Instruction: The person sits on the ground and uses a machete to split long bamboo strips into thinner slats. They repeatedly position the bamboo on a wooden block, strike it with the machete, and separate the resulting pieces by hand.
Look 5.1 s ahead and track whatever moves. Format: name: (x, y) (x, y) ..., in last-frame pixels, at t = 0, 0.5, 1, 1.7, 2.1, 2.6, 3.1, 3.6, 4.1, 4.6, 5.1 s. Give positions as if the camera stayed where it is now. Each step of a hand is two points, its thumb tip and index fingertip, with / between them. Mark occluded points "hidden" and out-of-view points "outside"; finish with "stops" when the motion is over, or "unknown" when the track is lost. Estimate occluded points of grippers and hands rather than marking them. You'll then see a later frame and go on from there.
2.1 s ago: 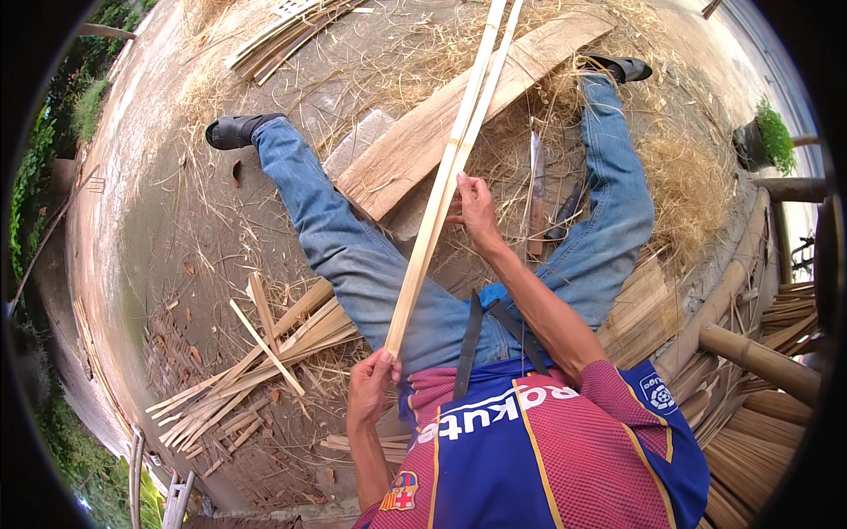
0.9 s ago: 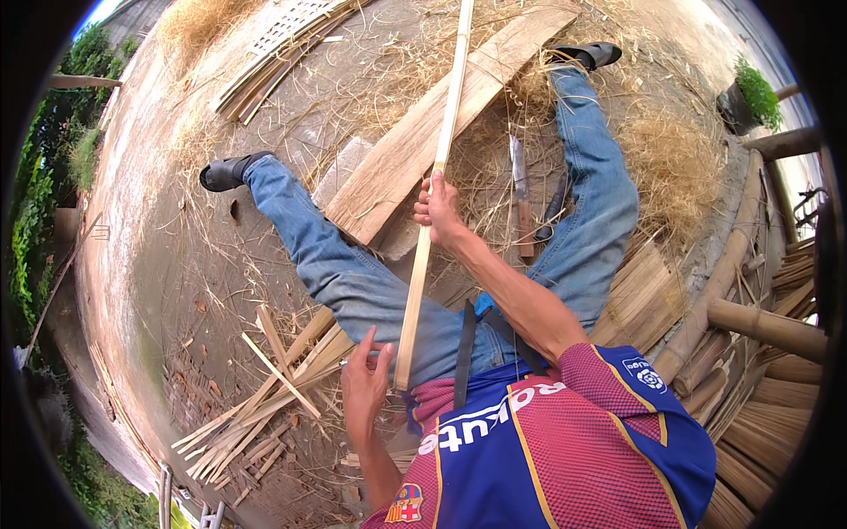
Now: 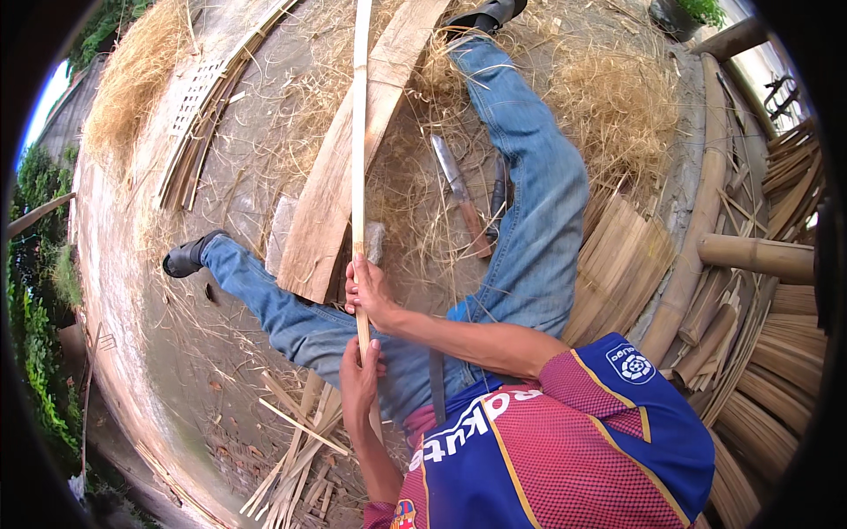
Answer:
bundle of long pale bamboo strips: (359, 198) (336, 189) (331, 200) (337, 212) (336, 211) (338, 200) (341, 185) (336, 187) (337, 176) (327, 173) (313, 199)
thin bamboo tying strand: hidden hidden hidden hidden hidden hidden hidden hidden hidden (315, 168) (354, 285)
curly bamboo shaving strand: hidden hidden hidden (444, 234) (424, 209) (471, 124) outside (606, 162) hidden hidden hidden
left hand: (373, 342)/(374, 340) (328, 297)/(342, 318) (329, 293)/(343, 314) (337, 288)/(352, 305) (338, 287)/(352, 304) (339, 284)/(354, 303) (342, 282)/(358, 300) (337, 285)/(354, 303) (336, 285)/(351, 302) (324, 271)/(337, 277) (312, 270)/(326, 272)
right hand: (359, 253)/(349, 278) (358, 254)/(355, 266) (433, 205)/(434, 206) (441, 226)/(451, 218) (419, 195)/(421, 170) (496, 27)/outside (528, 21)/(519, 15) (662, 130)/(656, 121) unknown

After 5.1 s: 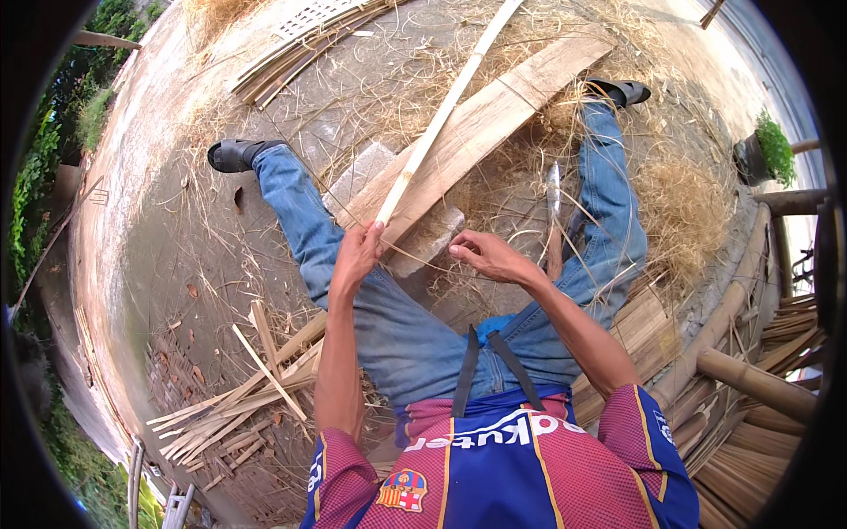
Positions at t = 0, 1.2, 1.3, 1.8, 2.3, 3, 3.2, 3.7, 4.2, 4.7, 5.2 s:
bundle of long pale bamboo strips: (417, 159) (384, 137) (374, 138) (383, 140) (385, 138) (416, 158) (419, 167) (436, 170) (431, 188) (429, 188) (417, 203)
wooden-handled machete: (555, 222) (472, 261) (444, 271) (430, 262) (438, 251) (517, 232) stops
thin bamboo tying strand: (413, 257) (373, 203) (370, 194) (380, 198) (381, 199) (391, 245) (398, 254) (416, 272) (388, 247) (393, 240) (399, 253)
left hand: (380, 223)/(389, 232) (362, 178)/(358, 168) (361, 167)/(357, 157) (368, 171)/(364, 162) (368, 168)/(364, 158) (382, 221)/(387, 228) (389, 233)/(397, 229) (405, 249)/(410, 247) (403, 253)/(407, 260) (413, 255)/(405, 239) (393, 246)/(404, 244)
right hand: (454, 249)/(454, 249) (468, 281)/(471, 284) (446, 305)/(454, 306) (436, 298)/(448, 294) (444, 292)/(455, 276) (507, 295)/(512, 280) (461, 296)/(460, 307) (399, 194)/(392, 187) (381, 231)/(381, 230) (374, 209)/(379, 216) (401, 247)/(404, 254)

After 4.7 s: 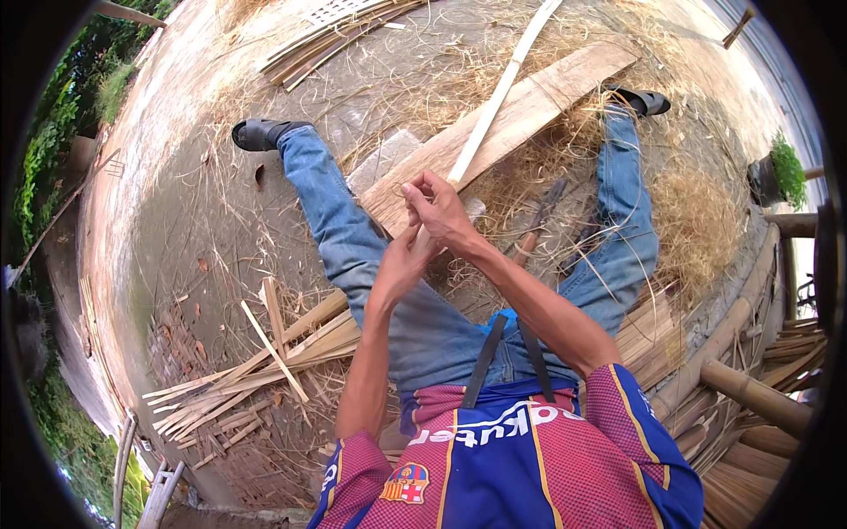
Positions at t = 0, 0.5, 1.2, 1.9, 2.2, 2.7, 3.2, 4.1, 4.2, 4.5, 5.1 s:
bundle of long pale bamboo strips: (457, 175) (443, 188) (444, 189) (466, 211) (474, 208) (466, 197) (464, 203) (470, 205) (469, 205) (466, 208) (463, 216)
thin bamboo tying strand: (417, 222) (422, 235) (437, 245) (463, 226) (471, 224) (462, 233) (435, 282) (434, 278) (434, 278) (433, 277) (437, 270)
left hand: (435, 238)/(428, 223) (417, 228)/(426, 228) (422, 234)/(420, 225) (424, 289)/(432, 284) (337, 258)/(324, 249) (435, 279)/(436, 294) (434, 278)/(439, 283) (437, 290)/(435, 286) (438, 290)/(435, 288) (438, 280)/(434, 288) (437, 280)/(435, 287)
right hand: (402, 190)/(406, 197) (424, 230)/(426, 237) (454, 253)/(448, 259) (444, 229)/(444, 244) (450, 233)/(449, 248) (482, 232)/(468, 237) (434, 282)/(436, 292) (434, 291)/(433, 286) (434, 288)/(434, 284) (438, 273)/(433, 266) (441, 287)/(448, 282)

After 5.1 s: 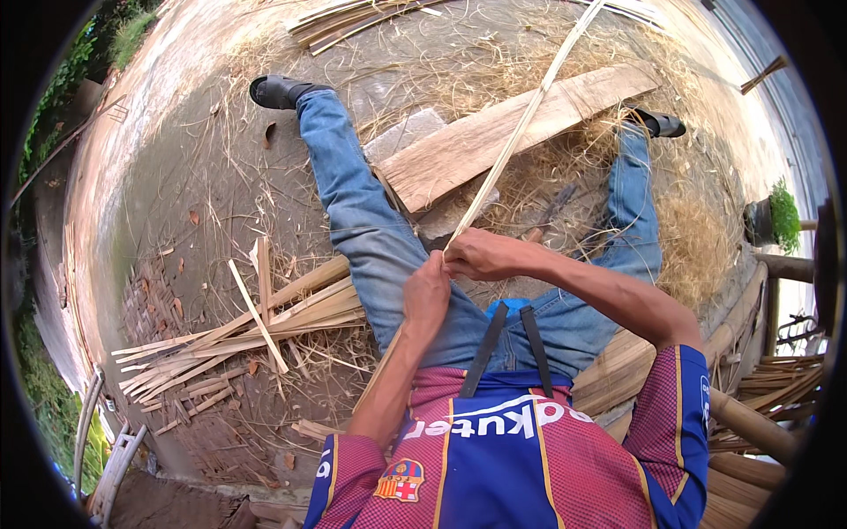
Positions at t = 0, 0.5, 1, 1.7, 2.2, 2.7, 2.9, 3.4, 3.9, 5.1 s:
bundle of long pale bamboo strips: (480, 198) (479, 201) (477, 204) (479, 197) (484, 186) (487, 180) (491, 174) (487, 177) (483, 181) (530, 148)
left hand: (445, 259)/(441, 266) (448, 258)/(440, 269) (449, 263)/(443, 259) (448, 266)/(443, 268) (448, 258)/(441, 239) (439, 241)/(434, 243) (435, 242)/(431, 243) (436, 239)/(433, 241) (456, 243)/(442, 246) (444, 243)/(439, 248)
right hand: (451, 265)/(457, 262) (465, 248)/(470, 241) (471, 265)/(473, 262) (434, 240)/(439, 235) (451, 246)/(458, 249) (477, 177)/(492, 193) (479, 179)/(492, 193) (484, 164)/(477, 158) (472, 165)/(468, 158) (448, 266)/(453, 265)

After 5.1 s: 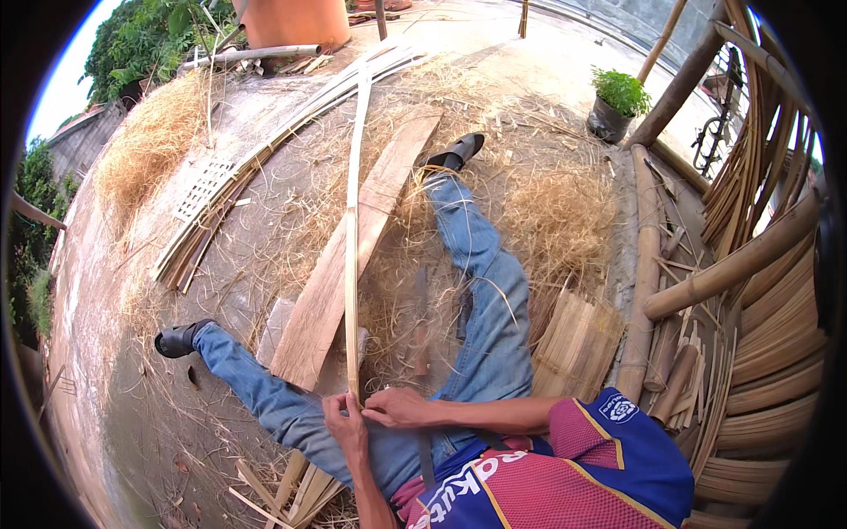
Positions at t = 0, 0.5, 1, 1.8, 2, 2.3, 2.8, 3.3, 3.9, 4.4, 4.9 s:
bundle of long pale bamboo strips: (352, 284) (355, 287) (306, 297) (300, 260) (301, 269) stops
thin bamboo tying strand: hidden (354, 408) (314, 402) hidden hidden hidden hidden hidden hidden hidden hidden
short thin bamboo stick: (259, 509) (259, 509) (259, 509) (259, 509) (259, 509) (259, 509) (259, 509) (259, 509) outside outside outside
bunch of split bamboo slats: (307, 496) (307, 496) (307, 496) (307, 496) (307, 496) (307, 496) (307, 496) (307, 496) (307, 496) (307, 496) (215, 524)
left hand: (349, 395)/(350, 400) (345, 440)/(311, 430) (342, 472)/(337, 483) (301, 325)/(296, 330) (272, 323)/(264, 327) (288, 340)/(280, 344) (247, 340)/(241, 343) (228, 387)/(229, 382) outside outside outside
right hand: (365, 408)/(372, 404) (345, 336)/(345, 349) (298, 314)/(298, 331) (389, 314)/(386, 324) (396, 321)/(393, 331) (396, 330)/(394, 340) (403, 327)/(401, 338) (412, 336)/(413, 343) (418, 338)/(425, 343) (400, 341)/(406, 344) (317, 504)/(305, 492)

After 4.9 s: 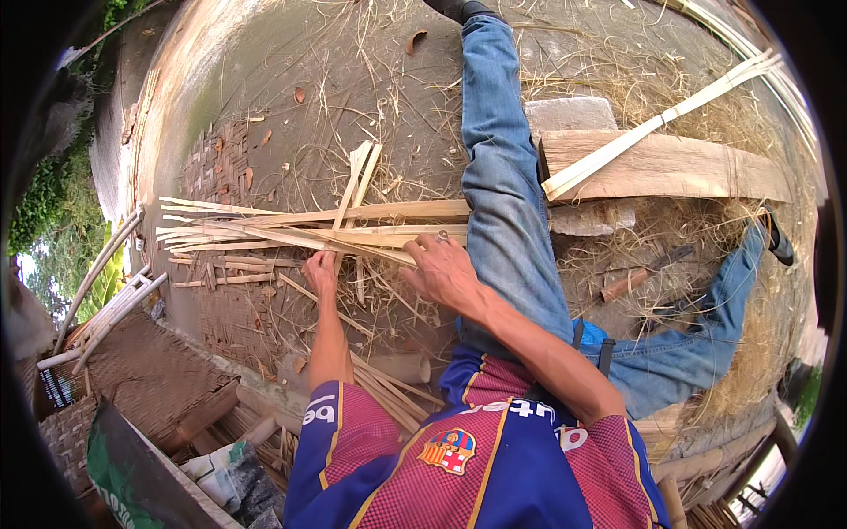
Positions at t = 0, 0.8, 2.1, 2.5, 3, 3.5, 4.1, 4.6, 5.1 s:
bunch of split bamboo slats: (318, 242) (325, 247) (408, 263) (419, 267) (417, 264) (419, 262) (432, 255) (427, 243) (430, 235)
left hand: (330, 253)/(326, 255) (304, 241)/(318, 233) (390, 244)/(396, 236) (363, 236)/(380, 237) (381, 236)/(388, 229) (371, 225)/(363, 220) (369, 219)/(369, 215) (394, 212)/(399, 219) (407, 211)/(412, 219)
right hand: (408, 270)/(412, 247) (459, 263)/(483, 274) (572, 264)/(585, 266) (582, 269)/(585, 263) (573, 281)/(581, 262) (573, 289)/(576, 276) (580, 243)/(587, 250) (575, 256)/(586, 248) (573, 258)/(585, 249)

